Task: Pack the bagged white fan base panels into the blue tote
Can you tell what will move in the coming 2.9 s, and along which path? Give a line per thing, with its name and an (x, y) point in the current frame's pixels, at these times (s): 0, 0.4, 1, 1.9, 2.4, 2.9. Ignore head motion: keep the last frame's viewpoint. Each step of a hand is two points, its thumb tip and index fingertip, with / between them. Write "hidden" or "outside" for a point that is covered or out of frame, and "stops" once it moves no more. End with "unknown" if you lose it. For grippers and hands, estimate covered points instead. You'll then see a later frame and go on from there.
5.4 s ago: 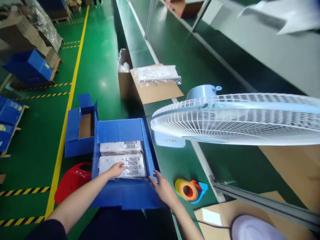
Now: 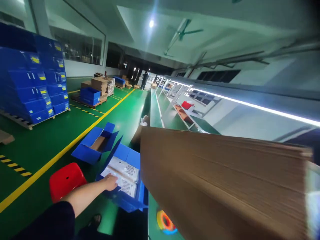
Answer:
brown cardboard divider sheet: hidden (146, 173) (136, 173) (128, 174) (123, 180) (124, 179)
left hand: (118, 185)/(117, 182) (115, 185)/(114, 181) (105, 186)/(101, 173) (101, 179)/(98, 172) (99, 180)/(98, 172) (99, 181)/(100, 171)

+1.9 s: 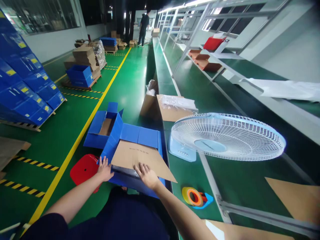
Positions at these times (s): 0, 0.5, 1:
right hand: (141, 174)/(134, 166) (133, 185)/(128, 178) (134, 182)/(133, 176)

